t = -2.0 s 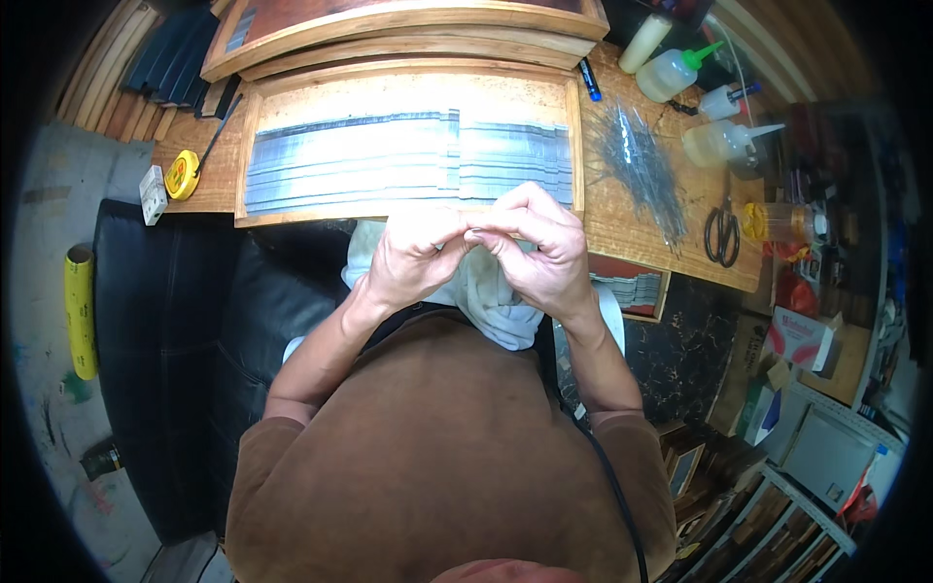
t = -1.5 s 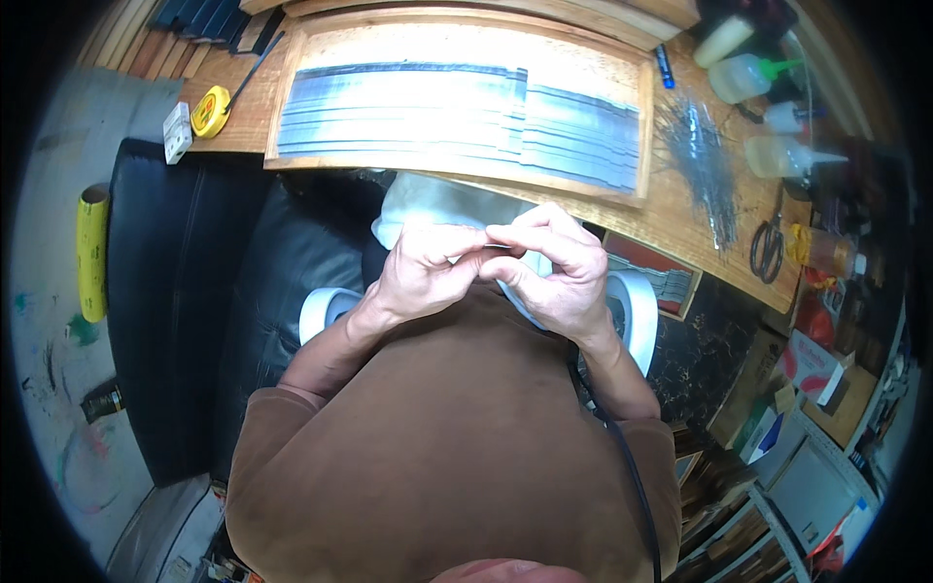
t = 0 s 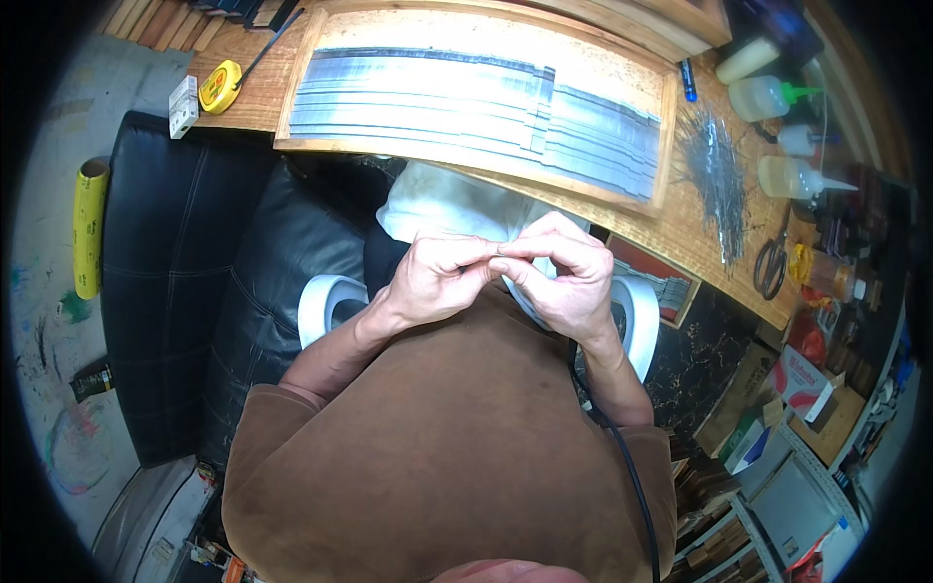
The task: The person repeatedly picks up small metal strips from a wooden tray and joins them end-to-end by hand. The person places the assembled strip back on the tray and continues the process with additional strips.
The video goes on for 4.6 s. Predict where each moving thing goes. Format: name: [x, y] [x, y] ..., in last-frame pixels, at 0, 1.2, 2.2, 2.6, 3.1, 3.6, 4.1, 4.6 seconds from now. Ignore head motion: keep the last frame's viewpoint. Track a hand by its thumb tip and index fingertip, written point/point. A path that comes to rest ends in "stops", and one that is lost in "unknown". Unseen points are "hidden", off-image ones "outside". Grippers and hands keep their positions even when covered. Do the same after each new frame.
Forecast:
small stack of grey metal strips: [493, 258] [495, 254] [499, 249] [526, 228] [553, 219] [533, 236] [523, 221] [491, 241]
left hand: [504, 265]/[517, 251] [503, 262]/[516, 245] [505, 255]/[518, 238] [529, 235]/[546, 217] [551, 225]/[575, 208] [540, 255]/[552, 250] [523, 241]/[522, 243] [490, 243]/[492, 245]
right hand: [496, 267]/[501, 250] [498, 263]/[503, 248] [515, 252]/[518, 242] [724, 218]/[725, 212] [560, 225]/[564, 213] [542, 236]/[546, 228] [519, 224]/[515, 221] [485, 251]/[488, 225]

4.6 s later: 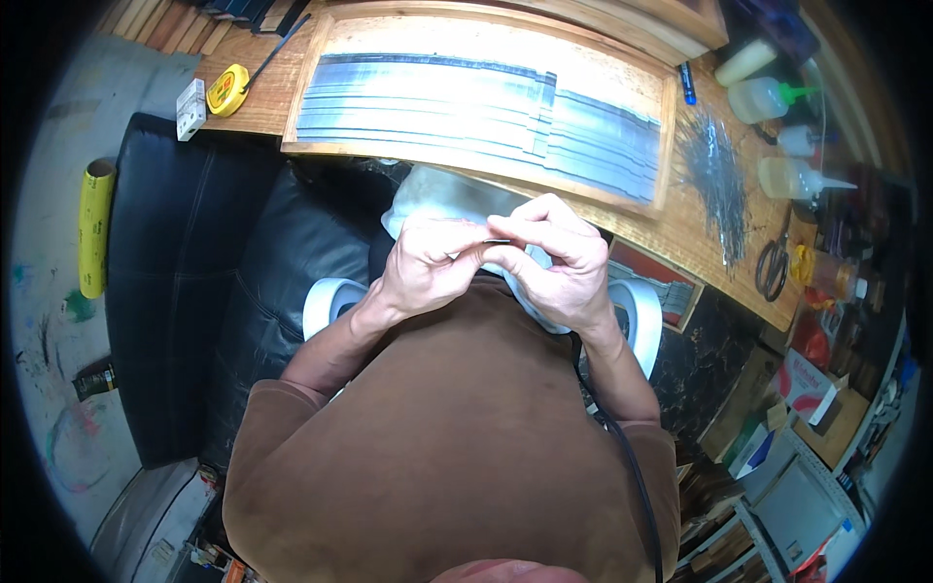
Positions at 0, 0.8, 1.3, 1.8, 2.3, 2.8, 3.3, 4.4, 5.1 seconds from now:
small stack of grey metal strips: [496, 243] [492, 254] [492, 249] [486, 249] [486, 251] [487, 250] [495, 251] [548, 202] [519, 225]
left hand: [494, 246]/[496, 247] [493, 259]/[502, 253] [489, 256]/[504, 241] [489, 258]/[500, 242] [489, 260]/[501, 244] [495, 261]/[503, 242] [501, 259]/[513, 244] [541, 207]/[578, 195] [523, 245]/[524, 250]
right hand: [490, 253]/[492, 227] [492, 262]/[489, 243] [493, 259]/[496, 236] [496, 256]/[501, 247] [496, 258]/[504, 251] [501, 253]/[507, 248] [514, 251]/[521, 248] [553, 211]/[555, 194] [519, 222]/[513, 220]

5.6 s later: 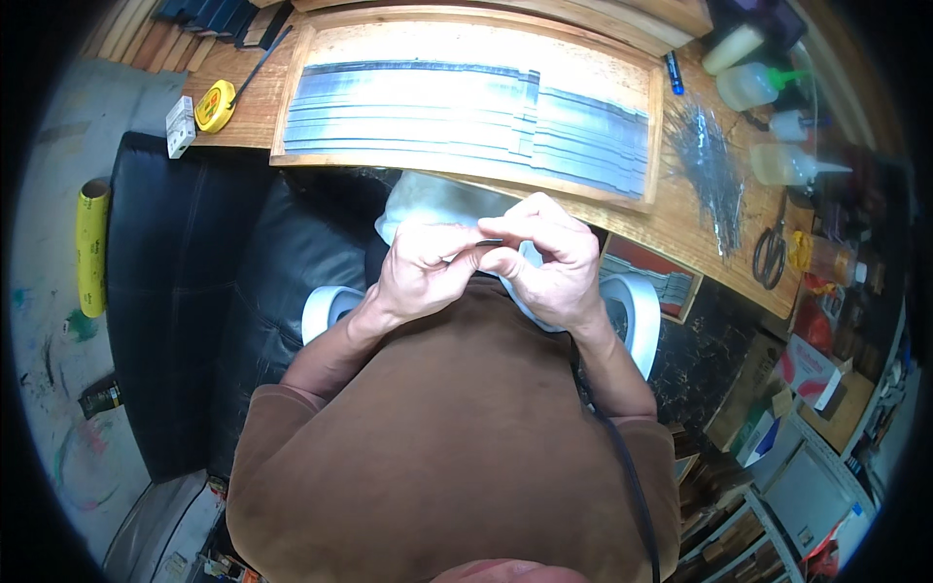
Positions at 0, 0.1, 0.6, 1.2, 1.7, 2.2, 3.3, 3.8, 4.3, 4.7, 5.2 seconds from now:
small stack of grey metal strips: [491, 243] [485, 247] [485, 254] [484, 249] [481, 251] [481, 252] [476, 251] [477, 251] [477, 241] [511, 224] [518, 209]
left hand: [488, 249]/[489, 251] [479, 252]/[486, 250] [484, 259]/[492, 257] [485, 257]/[496, 241] [485, 260]/[498, 243] [487, 260]/[499, 244] [487, 260]/[492, 243] [484, 260]/[494, 241] [491, 249]/[500, 236] [513, 236]/[528, 214] [515, 216]/[544, 200]
right hand: [481, 251]/[484, 232] [481, 257]/[481, 235] [483, 265]/[481, 245] [486, 259]/[488, 237] [488, 258]/[495, 250] [489, 257]/[498, 251] [491, 253]/[492, 246] [492, 251]/[495, 246] [648, 214]/[650, 209] [530, 230]/[529, 215] [522, 216]/[522, 200]

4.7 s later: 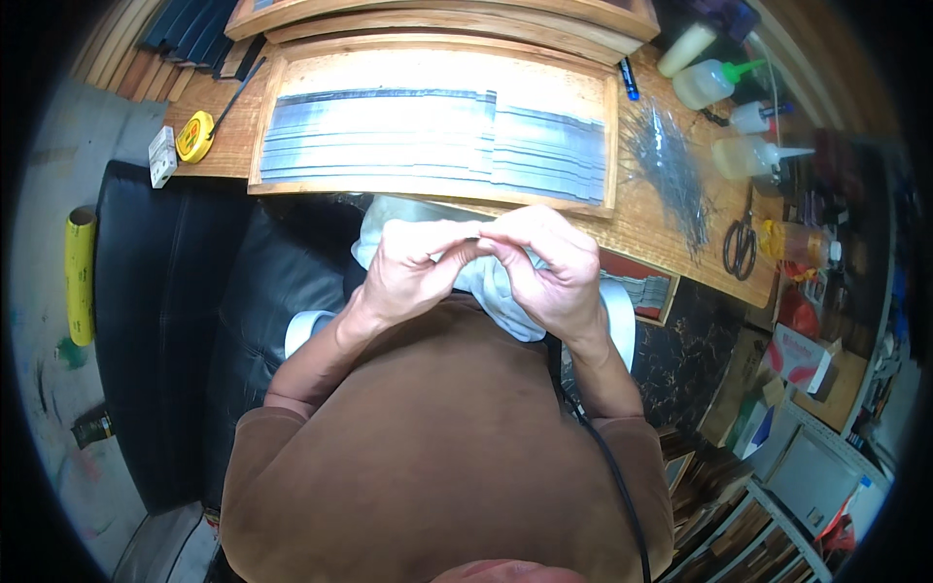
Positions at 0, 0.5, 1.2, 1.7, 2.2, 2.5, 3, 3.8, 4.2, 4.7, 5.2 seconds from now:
small stack of grey metal strips: [474, 239] [479, 224] [446, 271] [453, 274] [453, 274] [453, 275] [450, 266] [455, 239] [452, 245] stops
left hand: [478, 250]/[490, 229] [478, 231]/[504, 213] [453, 270]/[462, 267] [461, 281]/[471, 267] [456, 279]/[468, 269] [453, 277]/[465, 270] [453, 272]/[467, 259] [452, 252]/[462, 243] stops
right hand: [492, 243]/[488, 229] [483, 230]/[481, 214] [451, 270]/[451, 257] [454, 282]/[453, 265] [454, 281]/[452, 266] [454, 282]/[453, 266] [455, 273]/[458, 258] [450, 251]/[452, 235] stops

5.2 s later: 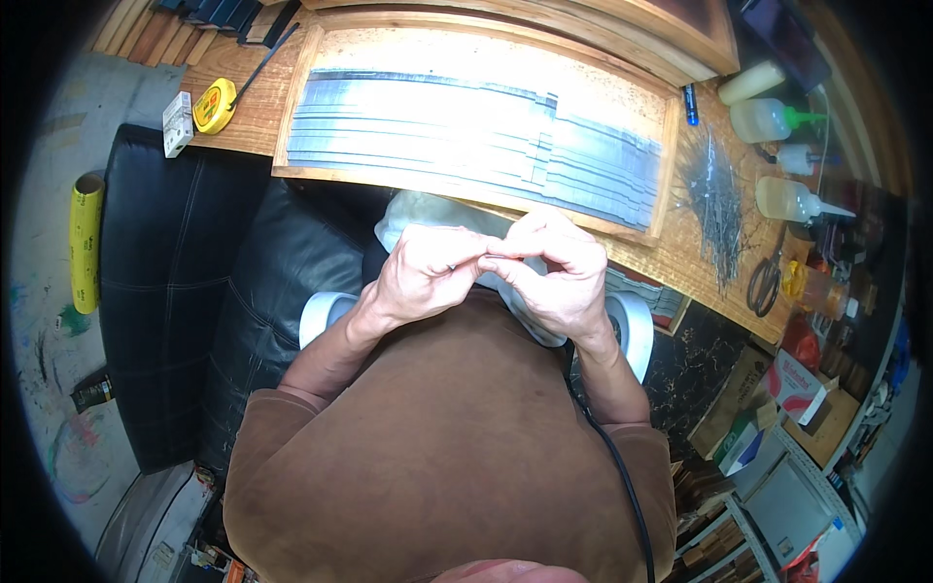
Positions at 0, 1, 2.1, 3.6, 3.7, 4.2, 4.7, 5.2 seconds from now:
small stack of grey metal strips: [491, 257] [486, 249] [478, 257] [531, 258] [544, 261] [534, 243] [518, 281] [510, 272]
left hand: [483, 259]/[504, 246] [479, 254]/[488, 249] [482, 263]/[503, 249] [529, 267]/[554, 244] [542, 268]/[577, 252] [533, 235]/[569, 225] [530, 297]/[543, 290] [526, 262]/[529, 266]
right hand: [489, 265]/[493, 250] [480, 260]/[483, 241] [485, 265]/[488, 246] [638, 265]/[645, 257] [560, 270]/[565, 260] [542, 244]/[544, 230] [531, 274]/[537, 265] [523, 235]/[512, 246]

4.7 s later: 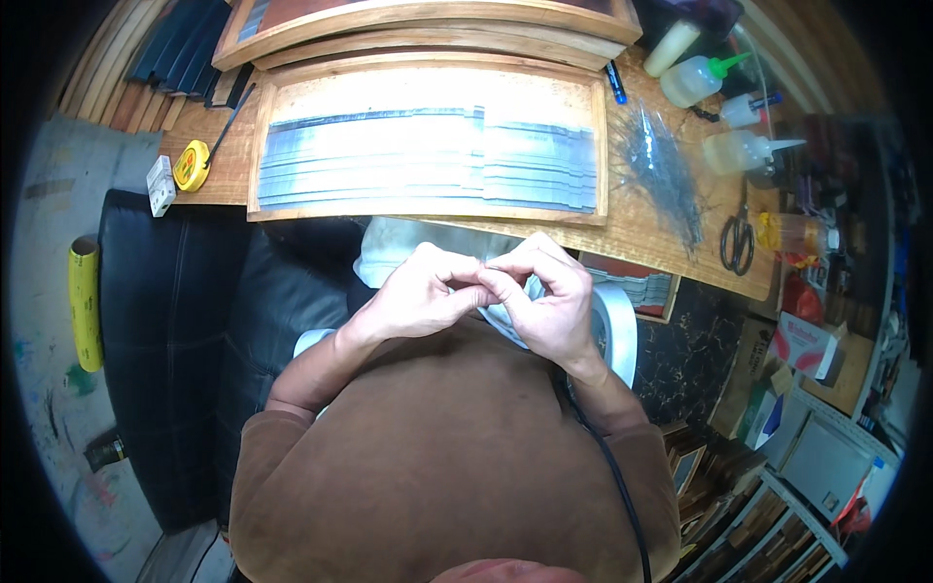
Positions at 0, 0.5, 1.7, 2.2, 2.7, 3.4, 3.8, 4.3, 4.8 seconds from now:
small stack of grey metal strips: [478, 283] [475, 280] [449, 282] [447, 279] [446, 280] [445, 278] [441, 278] [442, 279] [475, 258]
left hand: [493, 297]/[504, 288] [488, 267]/[493, 272] [449, 287]/[462, 277] [449, 287]/[461, 270] [447, 287]/[461, 271] [452, 284]/[461, 267] [451, 286]/[459, 267] [451, 286]/[460, 266] [482, 269]/[494, 252]
right hand: [488, 274]/[491, 264] [481, 243]/[472, 255] [446, 292]/[443, 275] [451, 285]/[456, 274] [452, 286]/[460, 277] [457, 282]/[461, 276] [454, 279]/[456, 272] [457, 277]/[458, 272] [581, 235]/[582, 230]

